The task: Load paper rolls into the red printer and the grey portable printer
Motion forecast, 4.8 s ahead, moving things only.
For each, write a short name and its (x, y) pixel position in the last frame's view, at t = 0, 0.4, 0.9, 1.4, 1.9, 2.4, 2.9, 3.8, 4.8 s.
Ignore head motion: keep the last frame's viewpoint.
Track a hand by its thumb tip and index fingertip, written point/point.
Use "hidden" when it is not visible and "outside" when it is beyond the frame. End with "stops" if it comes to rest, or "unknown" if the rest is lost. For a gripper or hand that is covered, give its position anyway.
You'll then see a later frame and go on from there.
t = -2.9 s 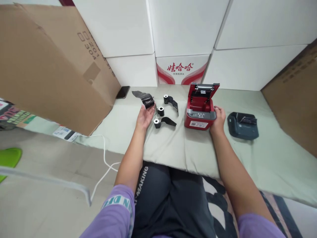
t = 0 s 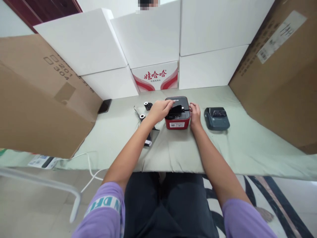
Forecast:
red printer: (177, 114) (177, 114) (176, 114) (191, 97) stops
grey portable printer: (216, 118) (216, 118) (216, 118) (216, 118) (214, 116) (178, 128) stops
left hand: (173, 102)/(176, 104) (169, 108)/(168, 102) (175, 126)/(170, 106) (192, 104)/(187, 89) (190, 151)/(190, 133) (170, 141)/(173, 126) (169, 139)/(171, 125) (169, 137)/(172, 125) (167, 135)/(172, 125)
right hand: (190, 104)/(190, 104) (187, 108)/(187, 101) (179, 122)/(180, 108) (193, 101)/(194, 96) (207, 127)/(226, 112) (171, 137)/(189, 121) (193, 107)/(188, 108) (196, 112)/(191, 117) (183, 124)/(181, 120)

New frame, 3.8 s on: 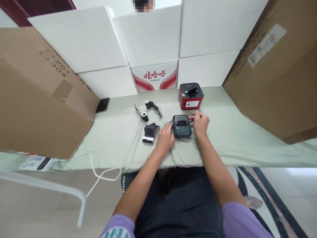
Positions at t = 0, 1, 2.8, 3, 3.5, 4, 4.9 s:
paper roll with dark tail: (148, 139) (148, 139) (148, 139) (148, 139) (148, 138) (154, 121) (162, 116)
small black roll: hidden (180, 120) (151, 117) stops
right hand: (196, 110)/(191, 115) (183, 121)/(181, 118) (150, 119)/(150, 115) (152, 120)/(152, 116) (148, 141)/(148, 138) (151, 125)/(150, 121) (160, 119)/(161, 112)

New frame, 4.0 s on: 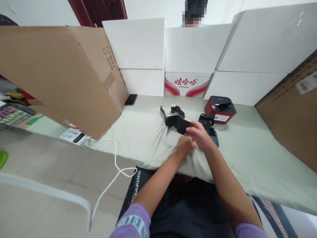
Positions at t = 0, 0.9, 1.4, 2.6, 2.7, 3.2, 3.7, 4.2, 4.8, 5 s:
paper roll with dark tail: (184, 126) (192, 123) (196, 125) (205, 121) (202, 121) (212, 120) (206, 129) stops
right hand: (184, 129)/(182, 125) (192, 126)/(192, 119) (196, 123)/(191, 119) (210, 118)/(206, 125) (206, 122)/(205, 125) (214, 123)/(216, 123) (210, 130)/(207, 127) (208, 132)/(207, 129) stops

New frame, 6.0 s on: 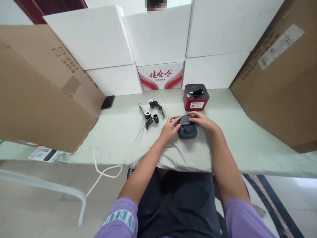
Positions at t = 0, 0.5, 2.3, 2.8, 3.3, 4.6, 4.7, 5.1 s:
red printer: (196, 97) (196, 97) (193, 99) (184, 110) (184, 112) (184, 110) stops
grey portable printer: (187, 127) (186, 127) (215, 121) stops
right hand: (188, 120)/(186, 115) (193, 125)/(192, 118) (203, 96)/(202, 94) (195, 110)/(193, 105) (198, 104)/(195, 103) stops

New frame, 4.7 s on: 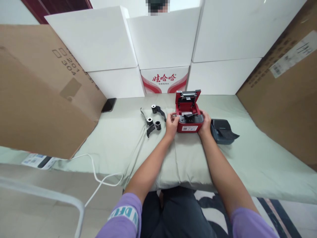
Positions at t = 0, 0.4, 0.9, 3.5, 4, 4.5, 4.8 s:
paper roll with dark tail: (189, 117) (189, 117) (189, 117) (190, 114) (184, 102) (132, 113) (136, 115)
left hand: (178, 115)/(177, 114) (178, 116)/(176, 114) (179, 115)/(176, 114) (189, 115)/(190, 113) (184, 104)/(185, 97) (136, 108)/(131, 107) (135, 109)/(132, 112)

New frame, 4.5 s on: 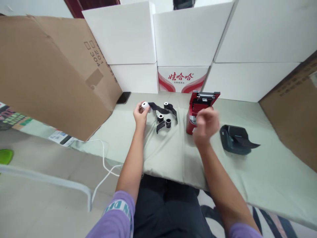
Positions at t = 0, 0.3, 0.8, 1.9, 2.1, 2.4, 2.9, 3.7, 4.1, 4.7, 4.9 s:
red printer: (201, 111) (201, 111) (201, 111) (201, 111) (201, 111) (201, 111) (201, 111) (205, 121) (205, 120) stops
paper roll with dark tail: (145, 106) (148, 109) (136, 111) (136, 115) stops
paper roll with dark tail: (166, 106) (166, 106) (166, 106) (169, 102) (171, 91) (201, 105) (202, 111) hidden hidden hidden hidden
left hand: (149, 103)/(145, 102) (149, 104)/(145, 106) (140, 108)/(136, 107) (170, 101)/(171, 97) (179, 88)/(181, 87) (203, 108)/(206, 104) (203, 113)/(204, 109) (211, 102)/(206, 110) (207, 113)/(204, 118) (199, 125)/(190, 109) (203, 130)/(191, 113)
right hand: (190, 119)/(187, 117) (168, 130)/(166, 129) (173, 125)/(173, 124) (173, 124)/(172, 124) (173, 124)/(171, 125) (173, 124)/(172, 125) (172, 127)/(174, 129) (172, 126)/(173, 129) (171, 126)/(169, 123) (219, 136)/(221, 130) (205, 130)/(213, 119)

